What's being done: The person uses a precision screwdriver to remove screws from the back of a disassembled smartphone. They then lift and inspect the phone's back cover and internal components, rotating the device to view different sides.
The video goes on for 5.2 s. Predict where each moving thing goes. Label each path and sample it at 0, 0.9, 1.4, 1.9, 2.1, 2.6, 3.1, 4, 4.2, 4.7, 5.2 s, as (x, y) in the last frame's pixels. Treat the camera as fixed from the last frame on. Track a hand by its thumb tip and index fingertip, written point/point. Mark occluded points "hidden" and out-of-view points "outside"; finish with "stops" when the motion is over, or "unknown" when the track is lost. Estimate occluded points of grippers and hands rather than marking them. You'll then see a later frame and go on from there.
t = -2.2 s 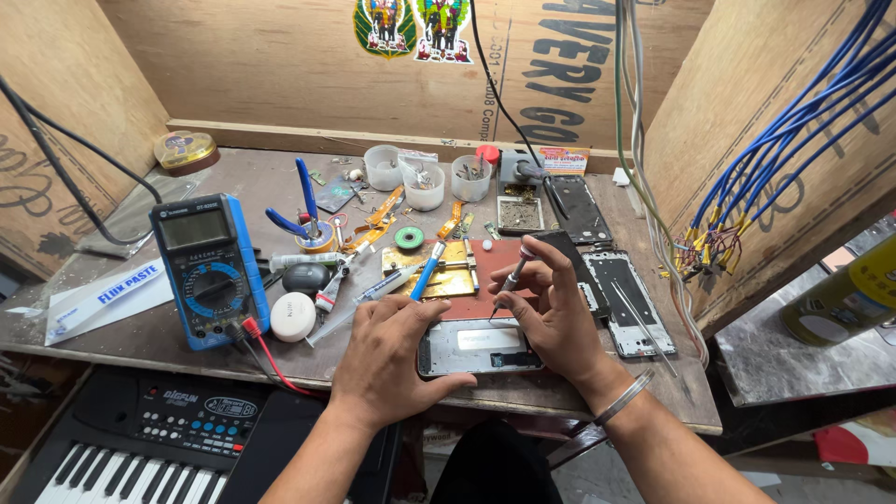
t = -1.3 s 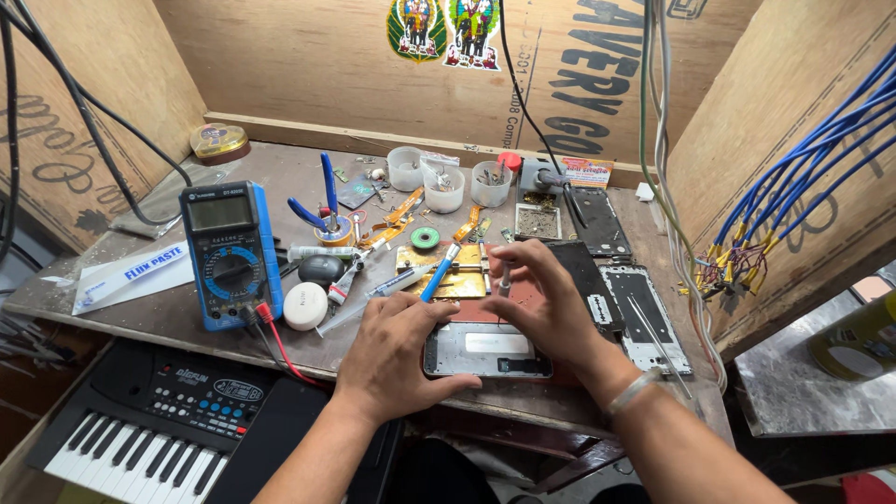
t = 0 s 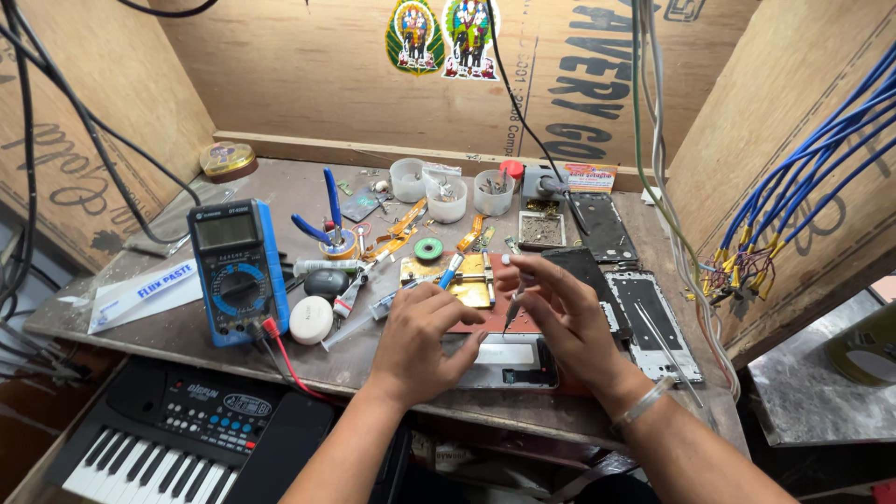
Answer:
precision screwdriver: (512, 307) (536, 274) (538, 274) (520, 285) (502, 297) (506, 301) (486, 294) (490, 301) (490, 305) (488, 292) (505, 272)
left hand: (481, 337)/(476, 329) (489, 332)/(490, 321) (507, 315)/(505, 312) (459, 357)/(451, 296) (473, 397)/(454, 306) (478, 402)/(458, 306) (478, 398)/(462, 302) (476, 405)/(456, 298) (474, 404)/(457, 301) (467, 374)/(454, 323) (471, 338)/(469, 322)
right hand: (521, 300)/(514, 259) (533, 284)/(553, 229) (534, 282)/(555, 228) (515, 301)/(534, 239) (499, 316)/(508, 254) (504, 316)/(513, 252) (476, 312)/(471, 263) (500, 290)/(483, 262) (490, 298)/(482, 261) (481, 314)/(483, 245) (505, 288)/(508, 223)

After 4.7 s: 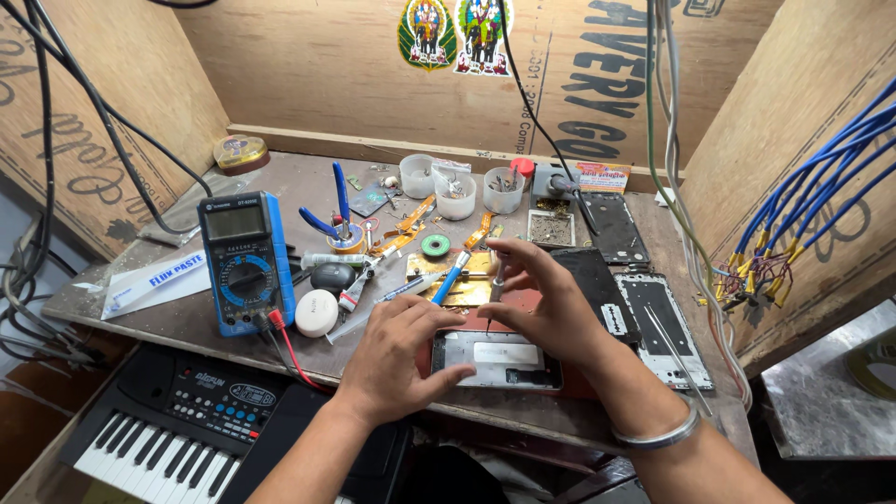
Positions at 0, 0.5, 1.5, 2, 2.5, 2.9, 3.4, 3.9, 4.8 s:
precision screwdriver: (496, 291) (513, 271) (534, 256) (516, 264) (483, 294) (486, 295) (476, 301) stops
left hand: (471, 373)/(460, 322) (477, 336)/(476, 320) (508, 317)/(503, 314) (458, 333)/(450, 285) (466, 399)/(453, 298) (468, 401)/(457, 298) (470, 396)/(454, 295) (469, 399)/(445, 277) (463, 401)/(447, 286)
right hand: (487, 313)/(491, 244) (512, 287)/(517, 222) (531, 266)/(549, 201) (505, 285)/(529, 212) (483, 314)/(482, 248) (486, 311)/(488, 244) (474, 311)/(464, 264) (478, 290)/(462, 252) (482, 290)/(466, 253)

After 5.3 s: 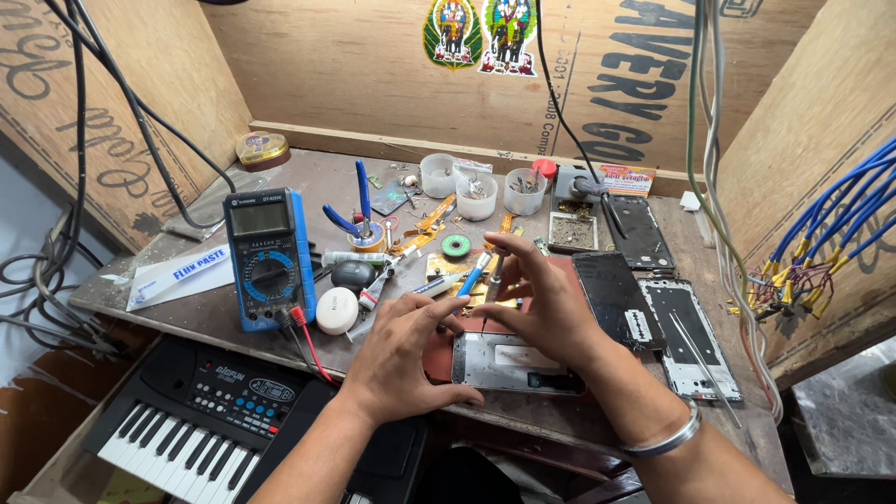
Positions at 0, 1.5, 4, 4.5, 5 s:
precision screwdriver: (494, 284) (537, 241) (490, 308) (488, 315) (486, 320)
left hand: (479, 401)/(466, 297) (511, 318)/(507, 306) unknown
right hand: (483, 311)/(488, 237) (529, 258)/(551, 192) (489, 325)/(479, 253) (493, 330)/(478, 271) (480, 341)/(473, 293)

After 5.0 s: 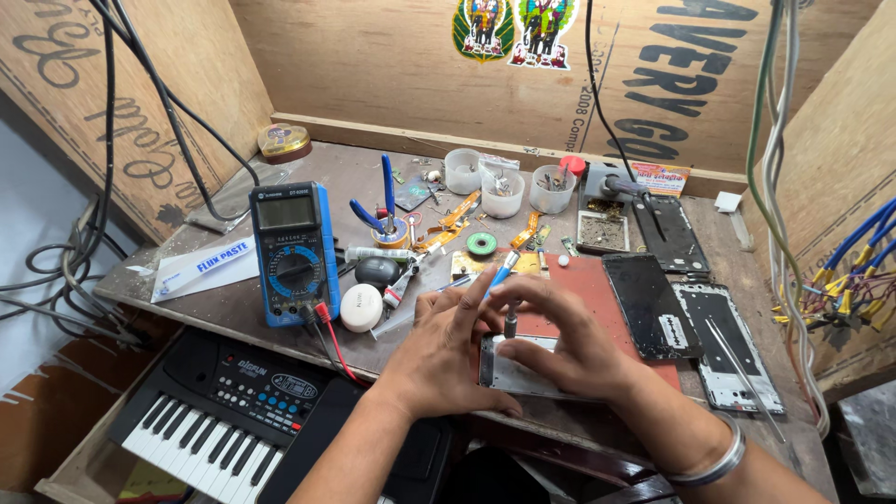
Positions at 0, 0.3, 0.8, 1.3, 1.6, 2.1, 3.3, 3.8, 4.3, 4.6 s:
precision screwdriver: (511, 321) (513, 322) (515, 322) (514, 315) (514, 309) (540, 274) (502, 310) (493, 318) (496, 309) (499, 306)
left hand: (517, 416)/(489, 265) (516, 408)/(497, 268) (513, 389)/(502, 312) (496, 364)/(496, 350) (495, 363)/(496, 350) (496, 356)/(492, 347) (494, 405)/(483, 293) (501, 402)/(481, 288) (501, 403)/(470, 276) (499, 403)/(468, 275)
right hand: (504, 341)/(498, 293) (517, 329)/(507, 285) (524, 310)/(513, 273) (516, 318)/(508, 268) (519, 313)/(505, 260) (548, 271)/(554, 220) (509, 313)/(502, 253) (482, 331)/(482, 278) (487, 327)/(482, 273) (488, 328)/(486, 271)

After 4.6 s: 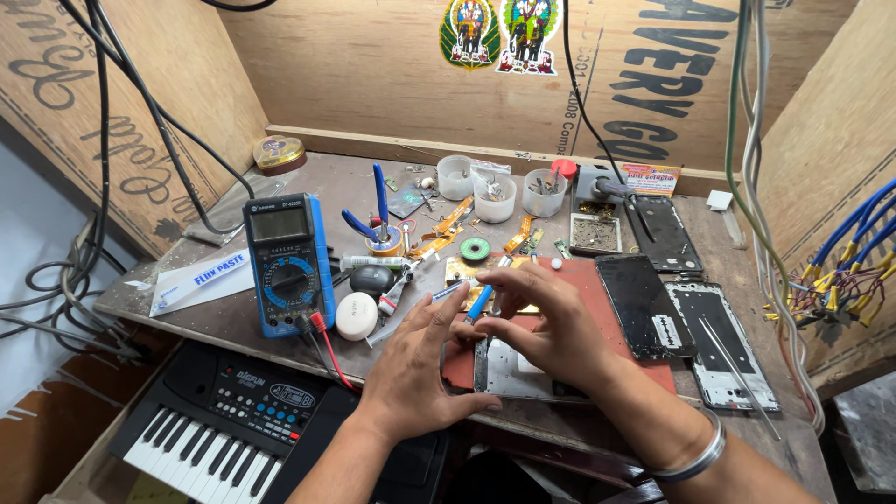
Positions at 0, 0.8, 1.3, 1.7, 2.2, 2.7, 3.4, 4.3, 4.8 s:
precision screwdriver: (494, 311) (491, 321) (495, 305) (516, 288) (538, 264) (556, 248) (500, 297) (499, 302) (489, 305)
left hand: (498, 407)/(463, 280) (496, 407)/(466, 284) (494, 406)/(467, 285) (483, 378)/(474, 322) (475, 356)/(466, 350) (527, 325)/(534, 317) (497, 409)/(469, 287) (507, 412)/(470, 281) (506, 408)/(466, 277)
right hand: (484, 332)/(481, 275) (493, 329)/(479, 273) (485, 332)/(486, 256) (513, 305)/(516, 233) (530, 283)/(539, 211) (548, 263)/(568, 199) (498, 317)/(503, 246) (503, 322)/(498, 251) (476, 324)/(474, 269)

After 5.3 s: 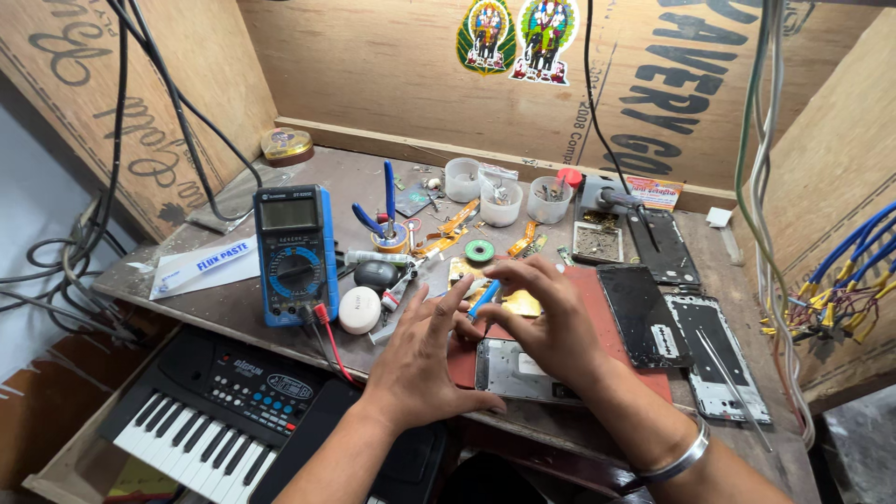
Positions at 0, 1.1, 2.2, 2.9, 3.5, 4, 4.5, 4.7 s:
precision screwdriver: (496, 307) (488, 312) (514, 284) (553, 257) (554, 257) (556, 257) (499, 308) (495, 322)
left hand: (501, 410)/(468, 275) (494, 413)/(464, 280) (469, 353)/(468, 342) (516, 329)/(516, 320) (536, 331)/(532, 323) (534, 327)/(537, 321) (476, 408)/(461, 299) (482, 416)/(465, 299)
right hand: (485, 316)/(485, 271) (490, 313)/(480, 262) (511, 302)/(521, 234) (539, 273)/(572, 205) (540, 273)/(574, 206) (542, 274)/(577, 207) (495, 330)/(504, 254) (493, 346)/(494, 270)

